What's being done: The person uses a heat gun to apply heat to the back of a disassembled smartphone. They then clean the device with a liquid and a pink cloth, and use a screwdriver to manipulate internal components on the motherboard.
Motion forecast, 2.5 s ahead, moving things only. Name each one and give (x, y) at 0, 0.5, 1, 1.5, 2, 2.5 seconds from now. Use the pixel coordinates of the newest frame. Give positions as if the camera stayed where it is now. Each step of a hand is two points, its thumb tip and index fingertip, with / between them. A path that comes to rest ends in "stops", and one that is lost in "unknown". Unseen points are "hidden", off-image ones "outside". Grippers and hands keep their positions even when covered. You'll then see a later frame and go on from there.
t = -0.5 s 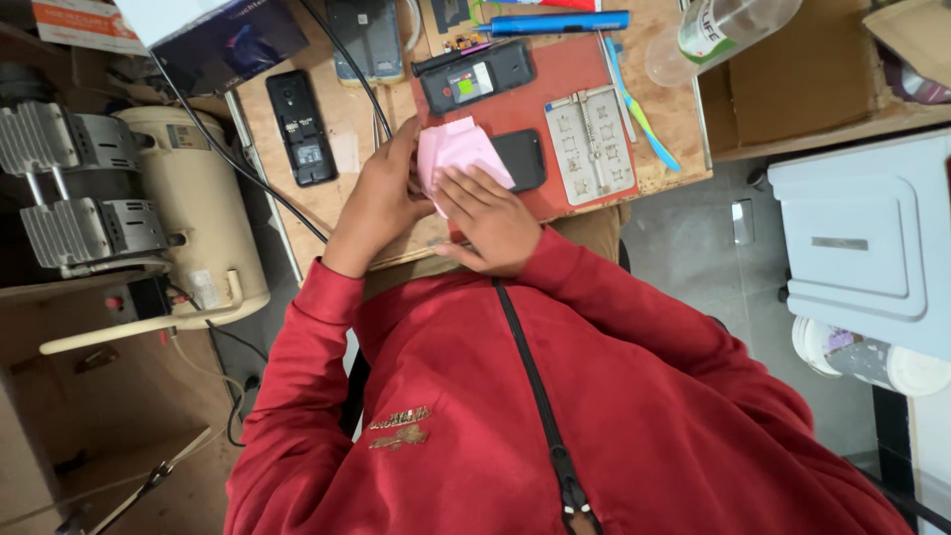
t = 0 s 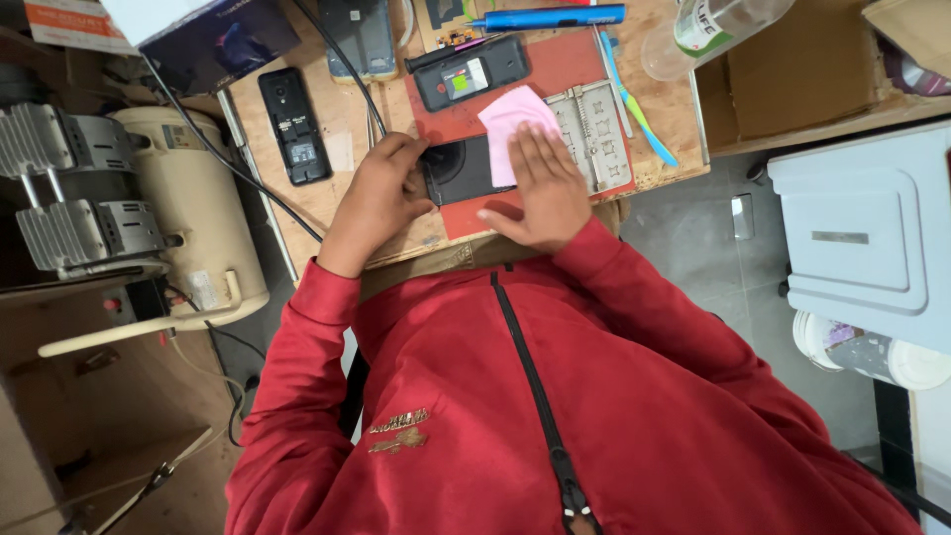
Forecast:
pink cleaning cloth: (520, 134) (457, 144) (530, 148) (481, 137) (478, 167) (521, 136)
right hand: (481, 213)/(510, 136) (422, 241)/(423, 167) (496, 231)/(520, 160) (435, 212)/(456, 134) (456, 253)/(463, 184) (473, 203)/(503, 128)

